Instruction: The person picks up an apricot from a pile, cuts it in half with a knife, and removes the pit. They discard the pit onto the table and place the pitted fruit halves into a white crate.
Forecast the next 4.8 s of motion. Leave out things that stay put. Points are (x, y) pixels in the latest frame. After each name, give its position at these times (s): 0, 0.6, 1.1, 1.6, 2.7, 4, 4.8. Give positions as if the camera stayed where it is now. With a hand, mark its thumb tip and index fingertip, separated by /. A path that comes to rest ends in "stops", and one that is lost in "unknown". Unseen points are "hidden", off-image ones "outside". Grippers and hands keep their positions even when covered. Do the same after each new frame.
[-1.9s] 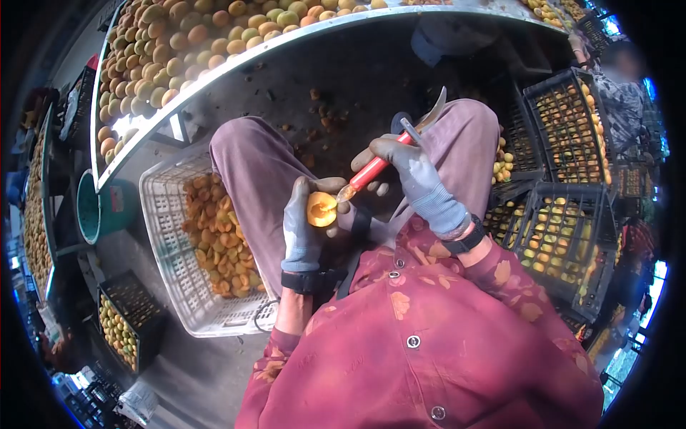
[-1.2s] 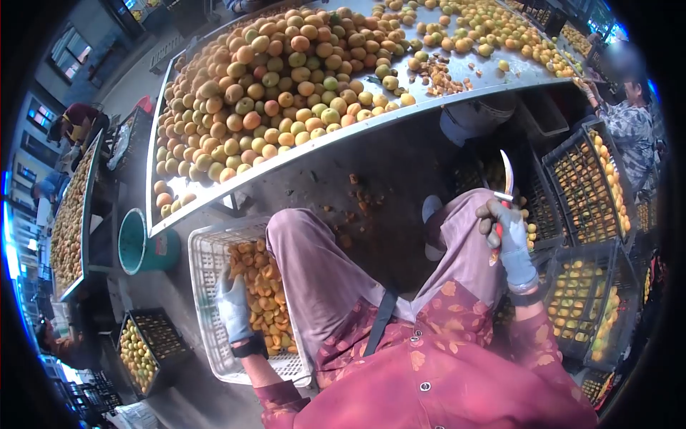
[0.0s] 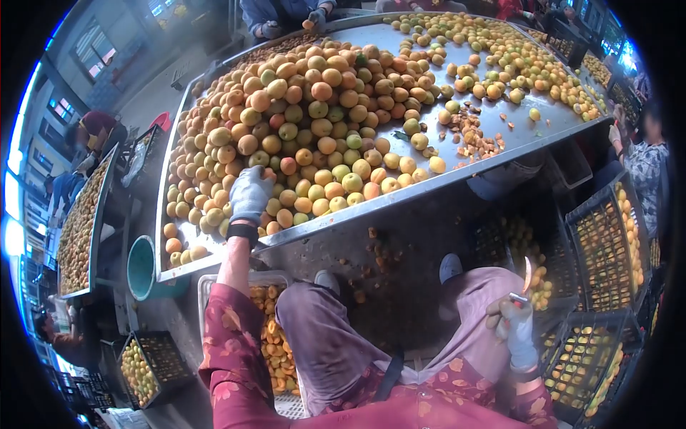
red-handled curved knife: (520, 300) (522, 299) (518, 303) (478, 346) (408, 372) stops
orange apricot: hidden (261, 96) (296, 186) (370, 315) (371, 358) (370, 363) (373, 357)
left hand: (271, 174)/(263, 174) (275, 100)/(254, 88) (285, 185)/(295, 166) (349, 308)/(388, 288) (357, 343)/(381, 344) (360, 344)/(386, 351) (386, 366)/(377, 330)
right hand: (504, 301)/(493, 312) (506, 300)/(494, 310) (503, 305)/(490, 313) (477, 357)/(464, 345) (412, 387)/(416, 376) (404, 388)/(415, 382) (405, 384)/(406, 374)

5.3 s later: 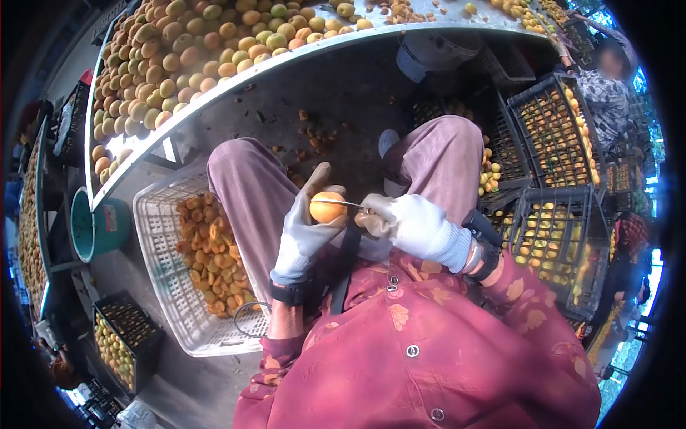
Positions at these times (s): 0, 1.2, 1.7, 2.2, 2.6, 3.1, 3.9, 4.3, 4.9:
red-handled curved knife: (359, 207) (355, 213) (357, 211) (355, 209) (359, 186) (286, 142) (196, 188) (324, 154) (373, 179)
orange apricot: (328, 207) (332, 200) (334, 199) (336, 208) (334, 209) (308, 209) (307, 229) (309, 221) (304, 210)
cut apricot half: hidden hidden hidden hidden (344, 176) (283, 183) (157, 230) hidden hidden
left hand: (346, 214)/(322, 170) (338, 206)/(336, 193) (344, 202)/(338, 183) (344, 213)/(331, 196) (342, 220)/(329, 188) (316, 218)/(304, 188) (311, 232)/(306, 205) (315, 223)/(314, 194) (315, 220)/(298, 184)
right hand: (362, 223)/(370, 214) (358, 220)/(368, 212) (359, 223)/(358, 206) (347, 224)/(331, 182) (357, 205)/(342, 200) (274, 168)/(272, 149) (198, 225)/(186, 174) (296, 152)/(291, 146) (325, 194)/(323, 178)

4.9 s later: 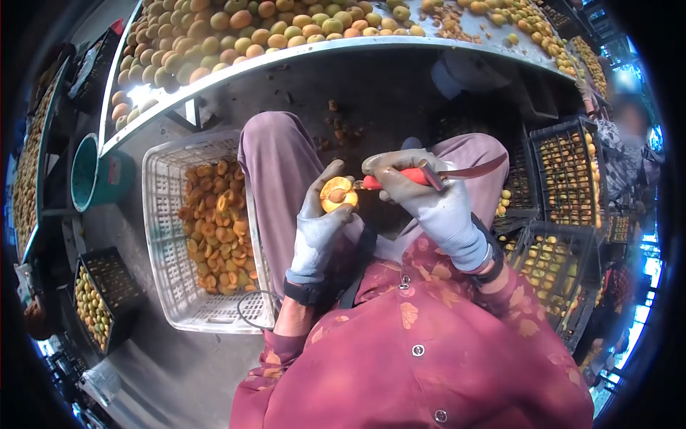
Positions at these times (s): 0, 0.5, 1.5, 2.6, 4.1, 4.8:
red-handled curved knife: (429, 177) (420, 180) (408, 185) (408, 172) (486, 40) (485, 159)
orange apricot: (339, 195) (339, 198) (344, 203) (360, 211) (209, 200) hidden
left hand: (350, 208)/(337, 168) (353, 204)/(337, 172) (354, 202)/(348, 181) (361, 194)/(362, 187) (216, 201)/(202, 194) (183, 62)/(187, 50)
right hand: (380, 181)/(379, 166) (380, 187)/(373, 172) (393, 176)/(381, 179) (394, 163)/(382, 171) (490, 28)/(479, 28) (471, 159)/(477, 157)

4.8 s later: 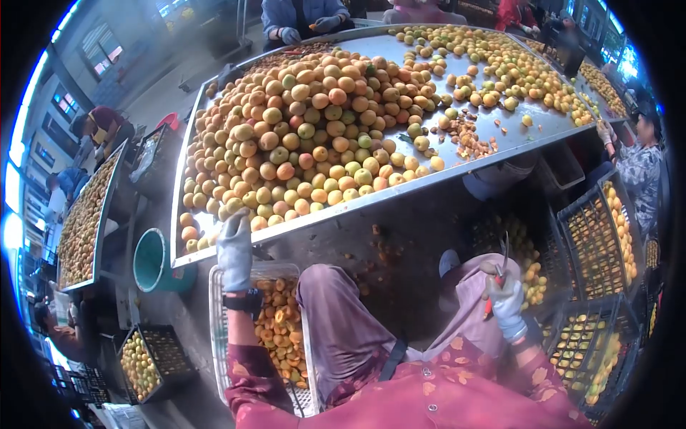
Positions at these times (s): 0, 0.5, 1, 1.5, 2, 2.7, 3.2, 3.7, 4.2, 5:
red-handled curved knife: (499, 279) (500, 275) (502, 275) (472, 296) (439, 346) (426, 349) (429, 346) (429, 340) (427, 337) (430, 347)
yellow-orange apricot: hidden (242, 132) (256, 135) (334, 240) (380, 330) (395, 339) (401, 332) (404, 323) (408, 323) (384, 328)
left hand: (245, 225)/(246, 214) (246, 140)/(226, 128) (264, 134)/(256, 120) (342, 253)/(330, 207) (399, 346)/(386, 288) (394, 348)/(408, 310) (416, 345)/(405, 305) (414, 326)/(403, 297) (400, 321)/(418, 312) (392, 331)/(385, 305)
right hand: (487, 282)/(493, 278) (497, 277)/(493, 265) (497, 275)/(494, 263) (468, 310)/(462, 288) (439, 359)/(433, 338) (426, 363)/(433, 353) (426, 362)/(436, 354) (427, 352)/(434, 345) (420, 347)/(427, 336) (429, 357)/(435, 352)

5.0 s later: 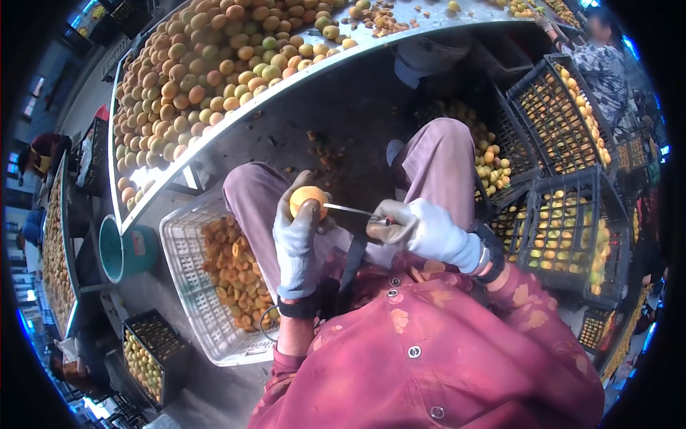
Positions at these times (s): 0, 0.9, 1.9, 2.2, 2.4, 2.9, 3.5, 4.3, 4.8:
red-handled curved knife: (370, 216) (367, 194) (334, 172) (350, 204) (356, 212) (355, 226) (362, 198) stops
yellow-orange apricot: (309, 204) (331, 223) (310, 235) (305, 239) (306, 237) (320, 242) (321, 242) (320, 243) (315, 240)
left hand: (313, 201)/(304, 177) (353, 222)/(337, 194) (289, 225)/(319, 208) (284, 224)/(302, 216) (279, 218)/(309, 217) (291, 215)/(325, 223) (299, 215)/(326, 225) (295, 216)/(326, 226) (286, 214)/(324, 218)
right hand: (371, 228)/(382, 223) (353, 201)/(346, 207) (302, 169)/(295, 158) (321, 217)/(319, 211) (325, 223)/(321, 214) (328, 236)/(329, 224) (335, 215)/(336, 214) (342, 200)/(337, 210) (345, 192)/(336, 205)

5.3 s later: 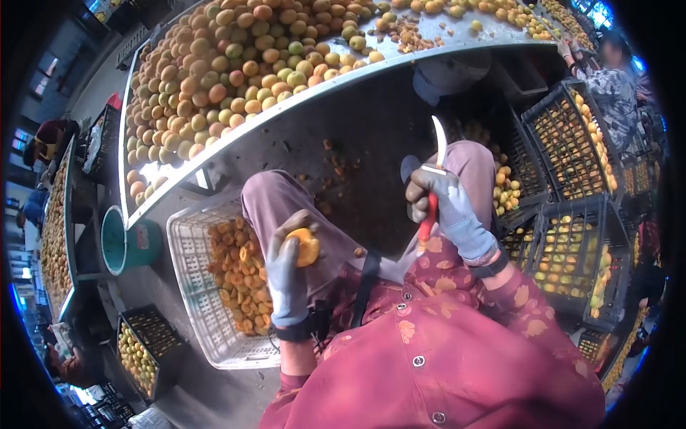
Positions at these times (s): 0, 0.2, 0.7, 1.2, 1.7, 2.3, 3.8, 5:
red-handled curved knife: (434, 180) (473, 173) (491, 164) (487, 158) (488, 167) (438, 205) (387, 233) (393, 228)
yellow-orange apricot: (302, 247) (215, 256) hidden hidden hidden hidden hidden hidden
yellow apricot: hidden hidden hidden (187, 83) (195, 89) (296, 190) (340, 226) (362, 221)
left hand: (286, 232)/(300, 216) (212, 252)/(208, 242) (204, 179)/(204, 166) (194, 77)/(176, 76) (205, 93)/(194, 78) (281, 214)/(289, 148) (364, 247)/(335, 189) (375, 228)/(364, 194)
right hand: (421, 173)/(415, 190) (464, 156)/(457, 169) (483, 153)/(482, 166) (479, 153)/(477, 163) (478, 159)/(470, 169) (433, 217)/(424, 210) (384, 250)/(390, 247) (391, 237)/(392, 238)

